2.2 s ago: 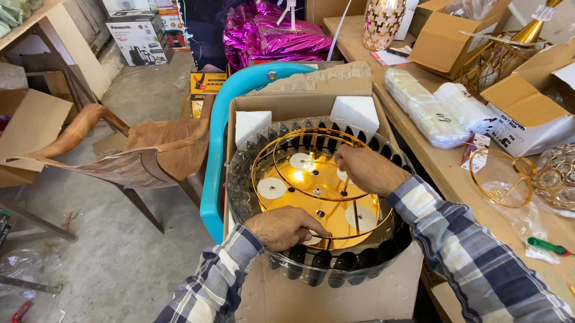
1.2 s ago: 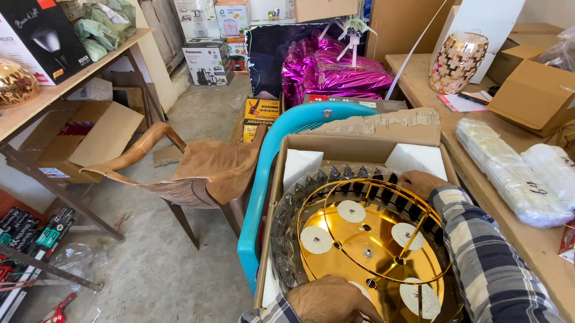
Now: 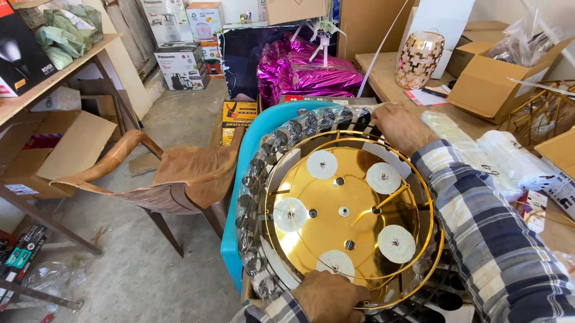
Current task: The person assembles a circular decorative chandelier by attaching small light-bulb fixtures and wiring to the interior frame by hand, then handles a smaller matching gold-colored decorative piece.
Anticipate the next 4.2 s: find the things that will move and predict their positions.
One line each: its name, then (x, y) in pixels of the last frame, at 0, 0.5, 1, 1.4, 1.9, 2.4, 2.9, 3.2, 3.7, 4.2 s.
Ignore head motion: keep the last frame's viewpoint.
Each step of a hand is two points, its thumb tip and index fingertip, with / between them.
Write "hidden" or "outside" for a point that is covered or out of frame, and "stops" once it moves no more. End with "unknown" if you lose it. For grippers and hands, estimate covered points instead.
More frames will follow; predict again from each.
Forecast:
round gold and black chandelier: (344, 214) (351, 199) (356, 194) (360, 204) (357, 228) (357, 214) (349, 218) stops
left hand: (362, 319)/(368, 298) (357, 297)/(359, 292) (350, 275)/(352, 273) (355, 281)/(354, 281) (358, 298)/(362, 300) (356, 289)/(360, 288) (351, 281)/(348, 284) (345, 274)/(349, 275) (349, 277)/(350, 275) (344, 272)/(349, 275)
right hand: (377, 121)/(378, 124) (390, 99)/(393, 102) (409, 113)/(408, 111) (404, 128)/(407, 128) (389, 156)/(393, 159) (392, 136)/(394, 139) (397, 147)/(396, 150) (406, 165)/(404, 169) (386, 270)/(377, 270) (380, 229)/(375, 224)

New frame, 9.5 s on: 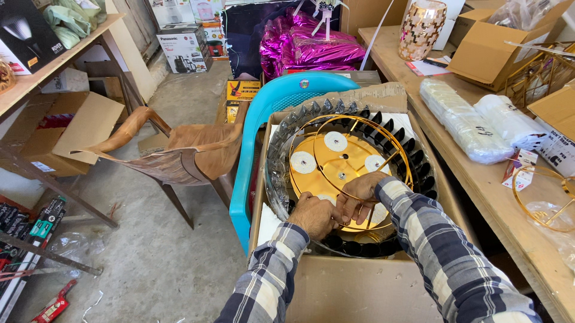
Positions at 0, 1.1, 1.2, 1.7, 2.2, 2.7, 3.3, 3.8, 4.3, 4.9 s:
left hand: (336, 224)/(340, 226) (336, 224)/(341, 227) (336, 224)/(341, 227) (336, 225)/(337, 226) (336, 225)/(330, 214) (337, 227)/(334, 226) stops

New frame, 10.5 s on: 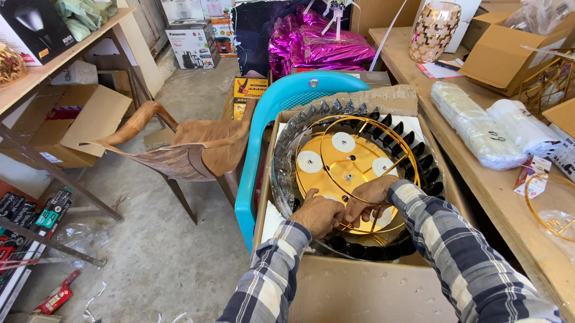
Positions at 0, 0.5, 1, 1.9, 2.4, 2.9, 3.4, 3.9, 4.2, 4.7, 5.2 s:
right hand: (345, 224)/(350, 223) (349, 224)/(352, 222) (347, 222)/(353, 222) (345, 223)/(352, 222) (346, 224)/(354, 225) (338, 181)/(346, 218) (337, 182)/(342, 213) (362, 232)/(354, 226) (352, 225)/(348, 233) (345, 223)/(350, 233) (340, 226)/(350, 235)

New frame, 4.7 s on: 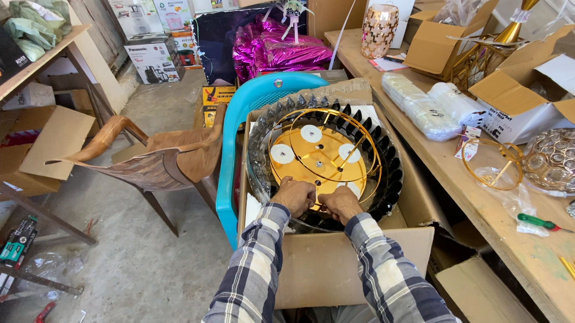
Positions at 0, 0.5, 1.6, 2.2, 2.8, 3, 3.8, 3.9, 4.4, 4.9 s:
right hand: (319, 199)/(325, 208) (315, 201)/(325, 208) (312, 205)/(324, 207) (319, 204)/(328, 213) (323, 195)/(323, 200) (323, 198)/(325, 205) (314, 209)/(324, 208) (312, 215)/(322, 209) (312, 205)/(326, 206) (313, 204)/(326, 204)

